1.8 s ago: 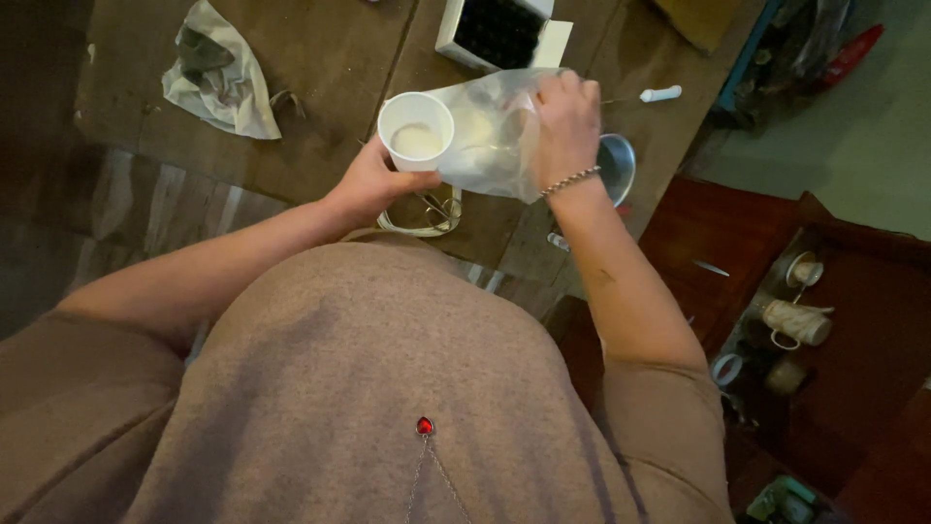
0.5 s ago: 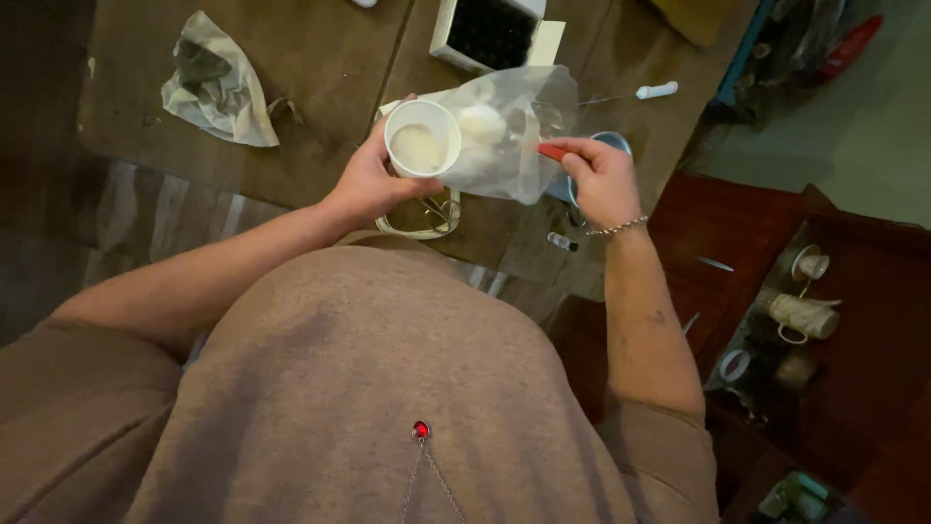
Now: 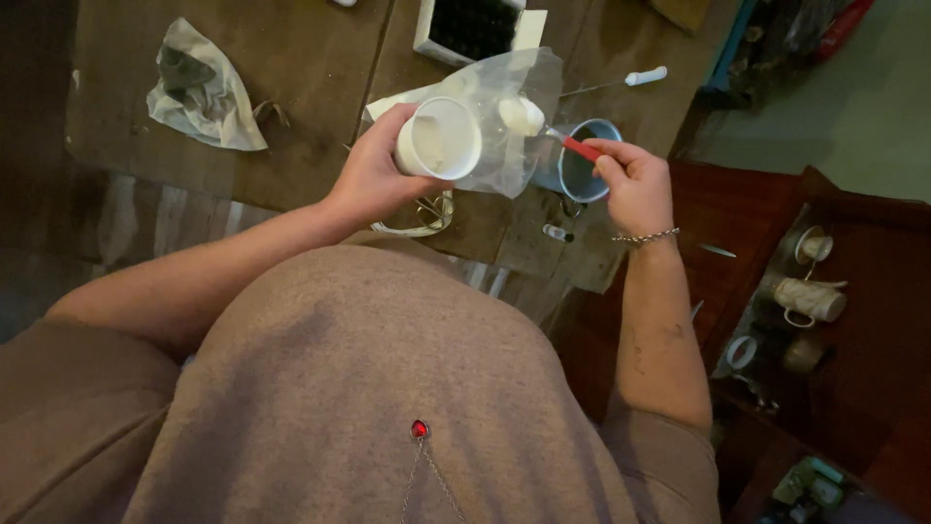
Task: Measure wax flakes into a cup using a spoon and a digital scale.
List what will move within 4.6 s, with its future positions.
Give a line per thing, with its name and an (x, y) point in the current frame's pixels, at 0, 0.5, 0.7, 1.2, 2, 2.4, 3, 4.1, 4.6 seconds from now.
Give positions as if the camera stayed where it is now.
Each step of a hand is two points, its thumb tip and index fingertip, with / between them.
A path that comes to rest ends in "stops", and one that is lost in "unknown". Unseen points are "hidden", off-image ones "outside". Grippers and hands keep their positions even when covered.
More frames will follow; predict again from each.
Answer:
white cup: (438, 140) (459, 137) (462, 134) (460, 129) (372, 131) (376, 126) (379, 125) (449, 148) (461, 142)
red-handled spoon: (559, 135) (588, 128) (600, 128) (505, 149) (486, 115) (461, 121) (480, 136) (573, 140) (580, 147)
left hand: (450, 185)/(440, 114) (463, 182)/(451, 107) (465, 181)/(453, 101) (468, 175)/(452, 94) (400, 174)/(386, 131) (401, 169)/(393, 128) (405, 169)/(400, 132) (457, 193)/(442, 117) (464, 190)/(449, 112)
right hand: (599, 160)/(588, 148) (631, 159)/(623, 140) (644, 158)/(635, 139) (548, 167)/(534, 150) (511, 115)/(502, 109) (476, 129)/(456, 118) (520, 149)/(511, 138) (613, 170)/(606, 153) (630, 173)/(619, 153)

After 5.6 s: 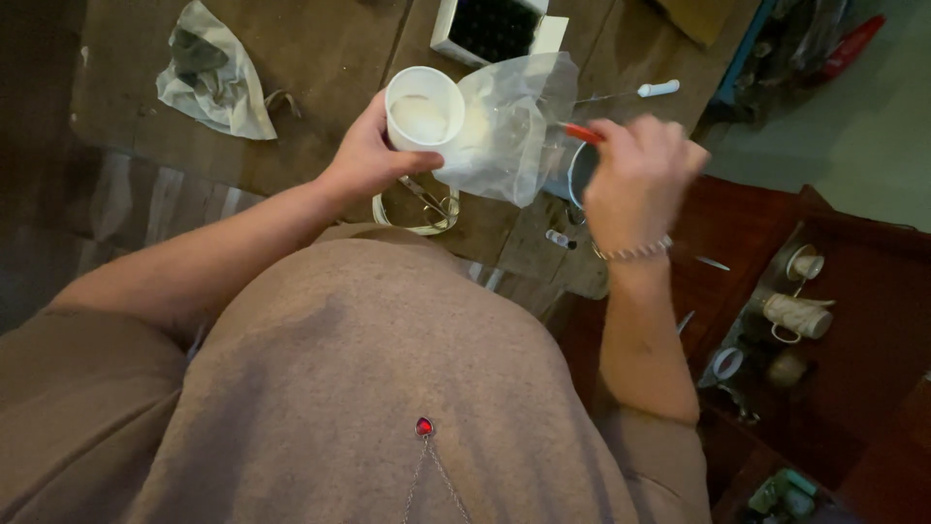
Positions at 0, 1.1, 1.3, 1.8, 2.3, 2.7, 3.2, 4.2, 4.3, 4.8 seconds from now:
white cup: (423, 109) (414, 106) (416, 107) (445, 114) (465, 125) (472, 129) (473, 125) (400, 98) (389, 89) outside
red-handled spoon: (560, 127) (493, 131) (520, 142) (558, 147) (584, 148) (609, 144) (529, 146) (519, 129) (491, 120) (427, 97)
left hand: (437, 160)/(421, 93) (430, 157)/(422, 103) (433, 158)/(418, 96) (459, 166)/(450, 93) (470, 173)/(463, 100) (473, 174)/(467, 98) (478, 172)/(468, 93) (420, 137)/(384, 60) (413, 129)/(372, 51) (237, 2)/outside
right hand: (604, 141)/(597, 130) (520, 142)/(507, 132) (547, 155)/(537, 141) (594, 172)/(584, 157) (617, 176)/(610, 159) (647, 175)/(639, 157) (572, 166)/(564, 149) (530, 130)/(531, 121) (497, 120)/(506, 117) (437, 102)/(451, 95)

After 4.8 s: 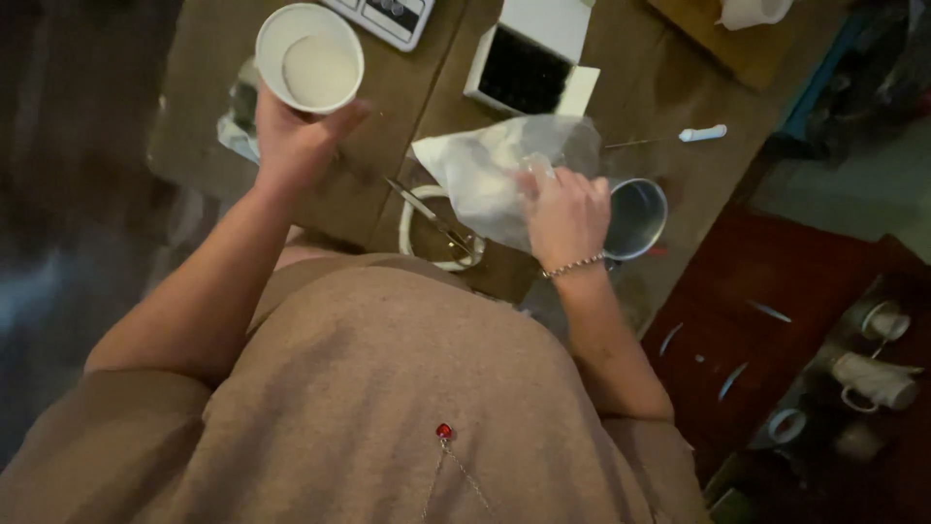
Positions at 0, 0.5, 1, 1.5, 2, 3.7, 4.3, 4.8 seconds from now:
white cup: (310, 60) (278, 11) (247, 12) (250, 3) outside hidden hidden hidden
red-handled spoon: (512, 178) (528, 161) stops
left hand: (361, 108)/(319, 61) (318, 75)/outside (299, 78)/(272, 20) (299, 74)/(276, 15) (324, 54)/outside unknown
right hand: (520, 181)/(533, 173) (593, 190)/(604, 167) (389, 72)/(428, 18) (377, 65)/(423, 18) (392, 136)/(420, 98) (409, 209)/(427, 184) stops

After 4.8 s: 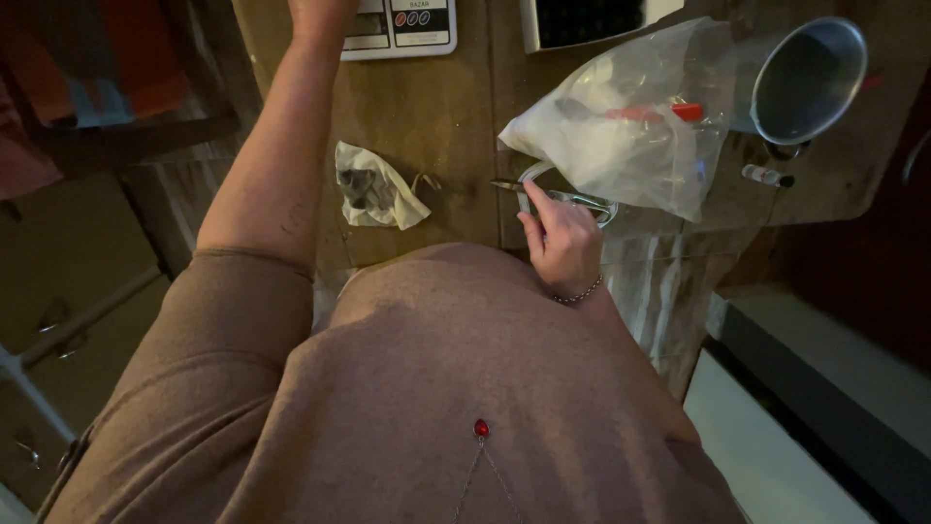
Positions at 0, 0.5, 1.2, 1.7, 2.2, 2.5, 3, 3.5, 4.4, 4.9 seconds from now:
red-handled spoon: (627, 112) (627, 112) (570, 121) (562, 129) (550, 133) (577, 138) (651, 142) (702, 141) (767, 128) outside
clear plastic bag of wax flakes: (630, 124) (630, 124) (564, 141) (569, 148) (574, 146) (578, 144) (589, 135) (600, 117) stops
right hand: (521, 214)/(528, 181) (766, 154)/(778, 140) (594, 132)/(592, 127) (579, 133)/(574, 119) (586, 133)/(587, 121) (624, 139)/(611, 128) (703, 154)/(692, 140) (755, 163)/(744, 145) (825, 152)/(818, 131) outside

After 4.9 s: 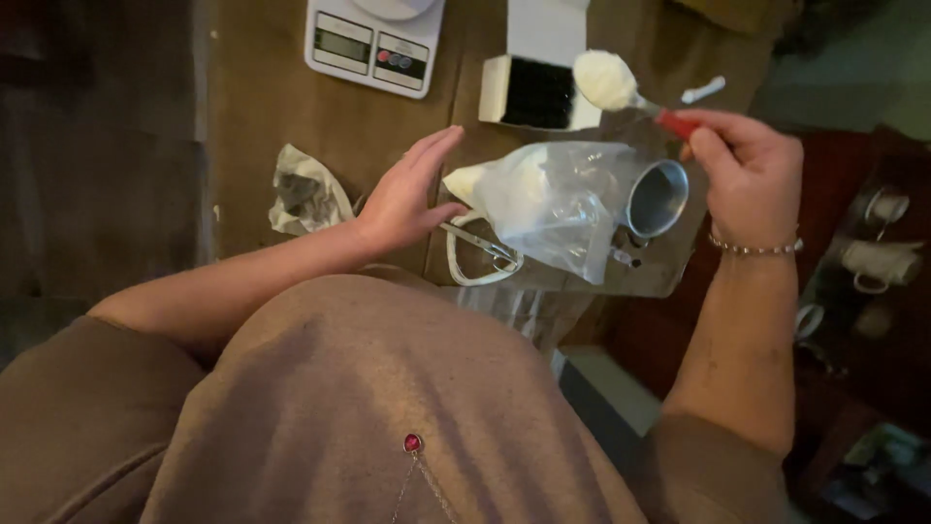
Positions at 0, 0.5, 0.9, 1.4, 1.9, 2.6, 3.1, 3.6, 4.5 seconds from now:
red-handled spoon: (650, 109) outside outside outside outside (724, 177) (575, 166) (543, 162) (535, 184)
clear plastic bag of wax flakes: (545, 204) (545, 204) (545, 204) (545, 204) (545, 204) (545, 204) (545, 204) (539, 182) (537, 181)
left hand: (460, 213)/(458, 131) (402, 167)/(365, 78) (392, 146)/(350, 59) (395, 141)/(356, 54) (400, 144)/(363, 52) (470, 195)/(472, 105) (490, 225)/(502, 136) (491, 216)/(496, 139) (509, 219)/(501, 135)
right hand: (697, 134)/(686, 116) outside outside outside outside (756, 215)/(752, 195) (608, 172)/(602, 169) (553, 175)/(542, 160) (566, 195)/(561, 183)

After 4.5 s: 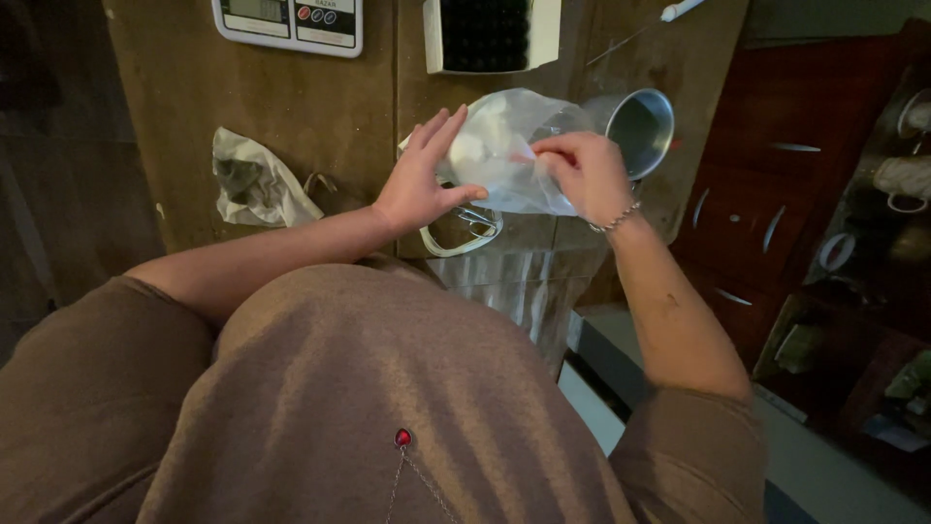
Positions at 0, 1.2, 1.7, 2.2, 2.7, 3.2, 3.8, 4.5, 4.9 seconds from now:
red-handled spoon: (509, 154) (609, 159) (633, 161) (656, 154) (659, 94) outside outside outside outside
clear plastic bag of wax flakes: (509, 151) (532, 136) stops
left hand: (485, 197)/(463, 107) (485, 211)/(464, 113) (484, 209)/(463, 118) (478, 203)/(455, 112) (466, 192)/(434, 100) (409, 152)/(342, 60) (365, 128)/(279, 47) (371, 123)/(289, 38) (376, 124)/(295, 38)
right hand: (544, 162)/(537, 149) (648, 177)/(641, 164) (671, 182)/(665, 167) (694, 176)/(686, 163) (707, 115)/(695, 97) outside outside outside outside

